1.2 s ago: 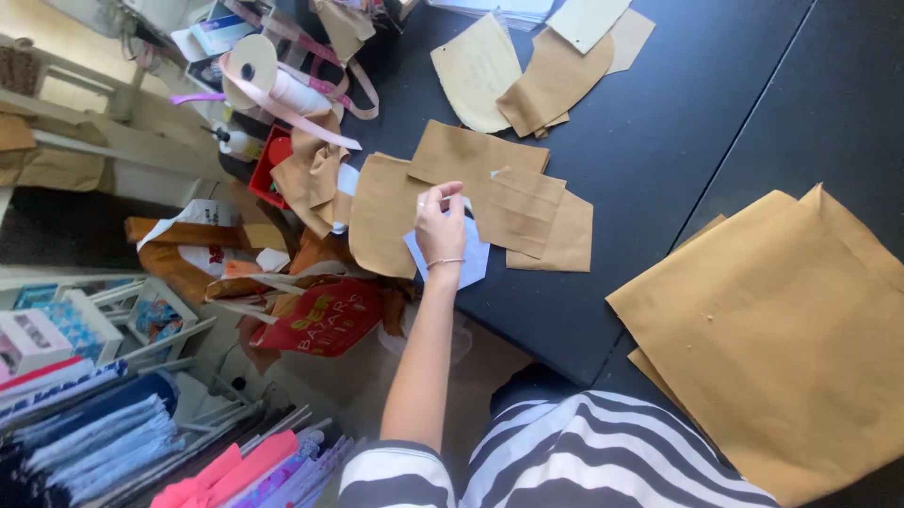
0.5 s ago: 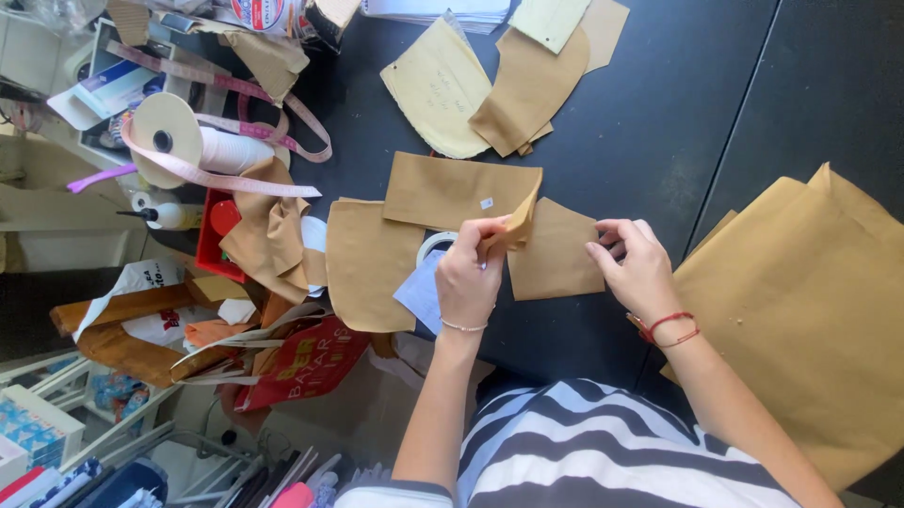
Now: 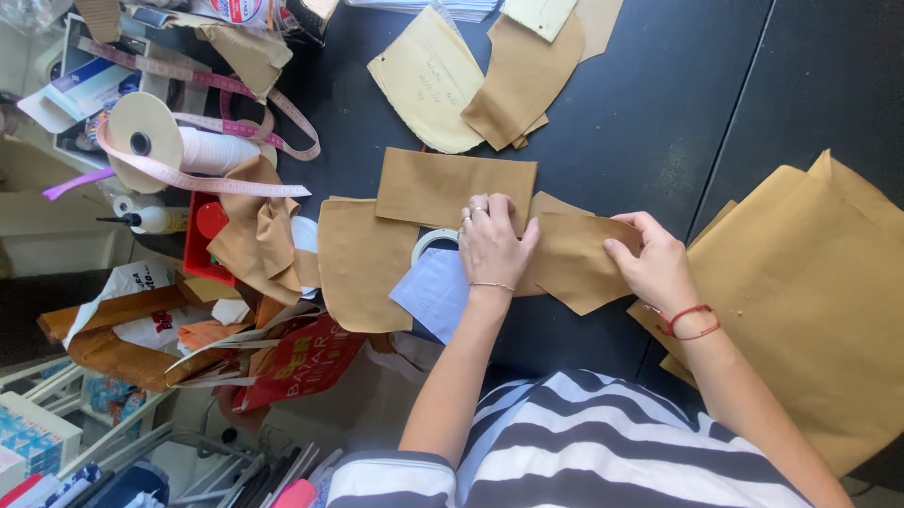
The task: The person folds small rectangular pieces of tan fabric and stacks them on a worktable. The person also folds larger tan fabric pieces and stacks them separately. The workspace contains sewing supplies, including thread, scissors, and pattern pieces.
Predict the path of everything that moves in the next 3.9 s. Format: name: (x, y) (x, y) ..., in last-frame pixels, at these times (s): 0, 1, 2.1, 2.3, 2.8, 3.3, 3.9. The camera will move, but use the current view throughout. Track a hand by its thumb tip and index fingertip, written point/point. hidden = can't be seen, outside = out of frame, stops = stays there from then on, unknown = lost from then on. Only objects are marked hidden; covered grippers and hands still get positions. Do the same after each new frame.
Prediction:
long tan fabric rectangle: (452, 188) (556, 191) (786, 333) (813, 342) stops
tan fabric pocket piece: (582, 260) (583, 260) (583, 260) (583, 260) (579, 264) (732, 203) hidden
tan fabric pocket piece: (548, 212) (548, 212) (548, 212) (548, 212) (533, 236) (548, 237) (794, 330)
small folded tan fabric: hidden (387, 157) (454, 184) stops
left hand: (531, 222)/(508, 211) (456, 242)/(506, 216) (522, 256)/(505, 241) (517, 242)/(501, 234) (519, 247)/(505, 237) (530, 234)/(522, 220) (770, 306)/(762, 280)
right hand: (610, 247)/(611, 224) (573, 289)/(634, 157) (788, 318)/(814, 285) (621, 254)/(626, 228) (607, 248)/(612, 226) (752, 230)/(786, 209) (797, 400)/(800, 361)

